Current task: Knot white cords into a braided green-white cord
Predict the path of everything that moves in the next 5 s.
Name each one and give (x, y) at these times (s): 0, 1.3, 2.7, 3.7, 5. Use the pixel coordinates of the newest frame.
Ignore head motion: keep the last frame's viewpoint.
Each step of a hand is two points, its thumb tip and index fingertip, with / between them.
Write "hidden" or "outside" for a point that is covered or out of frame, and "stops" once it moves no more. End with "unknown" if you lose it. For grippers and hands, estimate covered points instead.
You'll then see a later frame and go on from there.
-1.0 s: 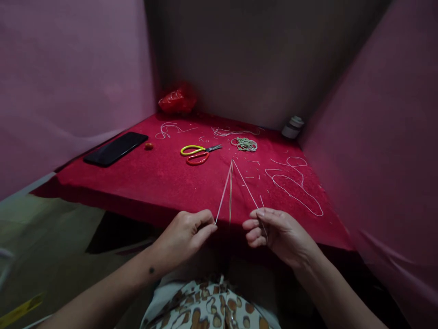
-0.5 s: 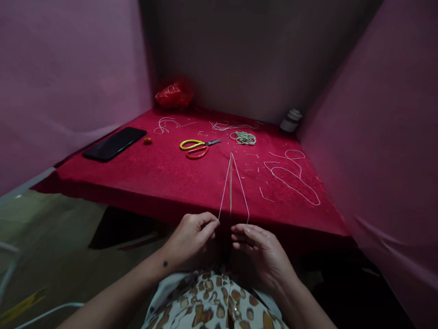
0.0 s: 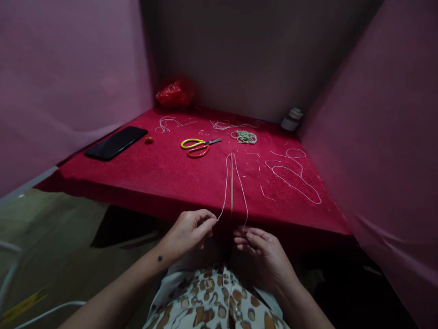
knotted white and pale green cords: (232, 180) (231, 170) (231, 171) (231, 172) (232, 167)
left hand: (217, 220)/(218, 226) (228, 153)/(226, 157) (230, 155)/(231, 157) (231, 154)/(229, 159) (232, 146)/(233, 150)
right hand: (245, 232)/(239, 227) (235, 154)/(235, 155) (234, 155)/(236, 158) (231, 155)/(234, 158) (234, 146)/(235, 150)

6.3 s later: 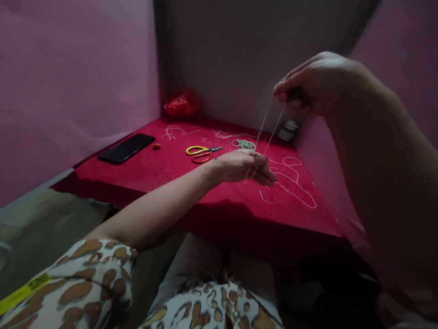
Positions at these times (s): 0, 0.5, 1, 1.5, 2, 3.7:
knotted white and pale green cords: (268, 123) (265, 116) (264, 112) (265, 107) (262, 107) (263, 93)
left hand: (270, 159)/(269, 171) (263, 159)/(262, 170) (255, 162)/(257, 173) (249, 171)/(253, 179) (244, 177)/(251, 183) (239, 191)/(242, 194)
right hand: (276, 92)/(279, 92) (276, 80)/(277, 80) (281, 69)/(282, 71) (285, 58)/(287, 58) (283, 57)/(286, 59) (279, 50)/(280, 50)

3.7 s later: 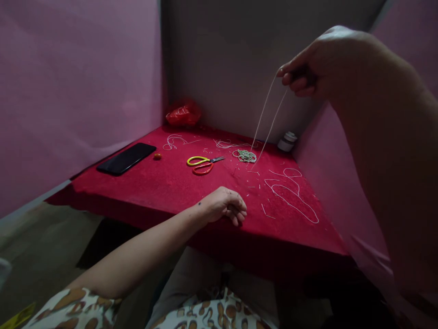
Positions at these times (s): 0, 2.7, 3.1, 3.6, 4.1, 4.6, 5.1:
knotted white and pale green cords: (267, 111) (256, 109) (260, 131) (246, 159) (238, 169) stops
left hand: (242, 206)/(245, 209) (253, 134)/(254, 139) (248, 168)/(247, 172) (251, 151)/(249, 155) (235, 156)/(237, 160) (232, 155)/(237, 154) (236, 160)/(239, 160)

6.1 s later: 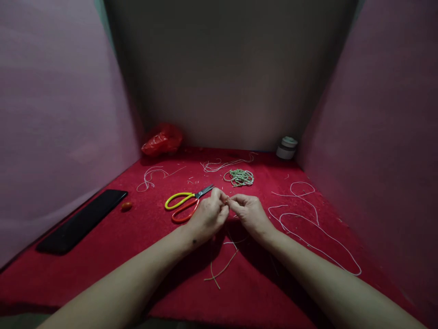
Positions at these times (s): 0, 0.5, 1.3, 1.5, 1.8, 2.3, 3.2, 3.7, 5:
knotted white and pale green cords: (228, 214) (228, 210) (225, 207) (224, 199) (218, 184) (225, 197) (226, 201) (227, 203) (228, 207)
left hand: (225, 206)/(226, 202) (232, 199)/(229, 200) (228, 194)/(222, 200) (225, 192)/(217, 196) (217, 182)/(213, 186) (228, 192)/(223, 197) (228, 196)/(223, 201) (223, 202)/(225, 204) (225, 206)/(226, 209)
right hand: (228, 201)/(227, 209) (229, 197)/(229, 204) (228, 198)/(231, 204) (234, 196)/(237, 202) (265, 178)/(263, 181) (228, 197)/(225, 197) (229, 198)/(234, 204) (230, 200)/(235, 207) (229, 203)/(237, 209)

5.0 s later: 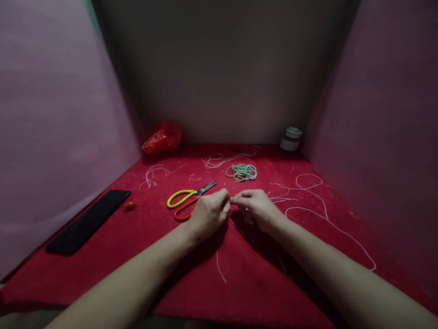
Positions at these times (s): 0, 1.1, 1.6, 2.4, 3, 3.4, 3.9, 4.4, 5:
left hand: (227, 202)/(228, 205) (229, 203)/(228, 207) (229, 204)/(227, 208) (229, 203)/(228, 208) (231, 202)/(231, 204) (227, 202)/(233, 196) (229, 203)/(232, 204) (228, 199)/(227, 201) (229, 196)/(226, 201)

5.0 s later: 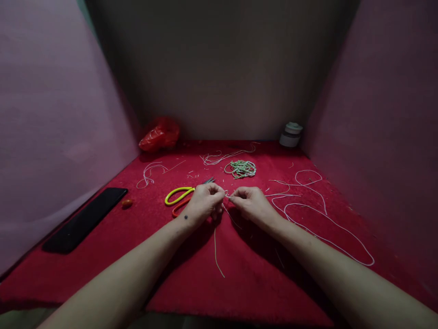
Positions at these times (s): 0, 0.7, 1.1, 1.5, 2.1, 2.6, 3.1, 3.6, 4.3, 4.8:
left hand: (227, 193)/(224, 198) (226, 200)/(229, 202) (227, 201)/(229, 202) (228, 201)/(227, 204) (227, 199)/(230, 197) (226, 200)/(229, 203) (224, 203)/(227, 205) (226, 200)/(227, 203) (230, 197)/(227, 198) (228, 197)/(227, 199)

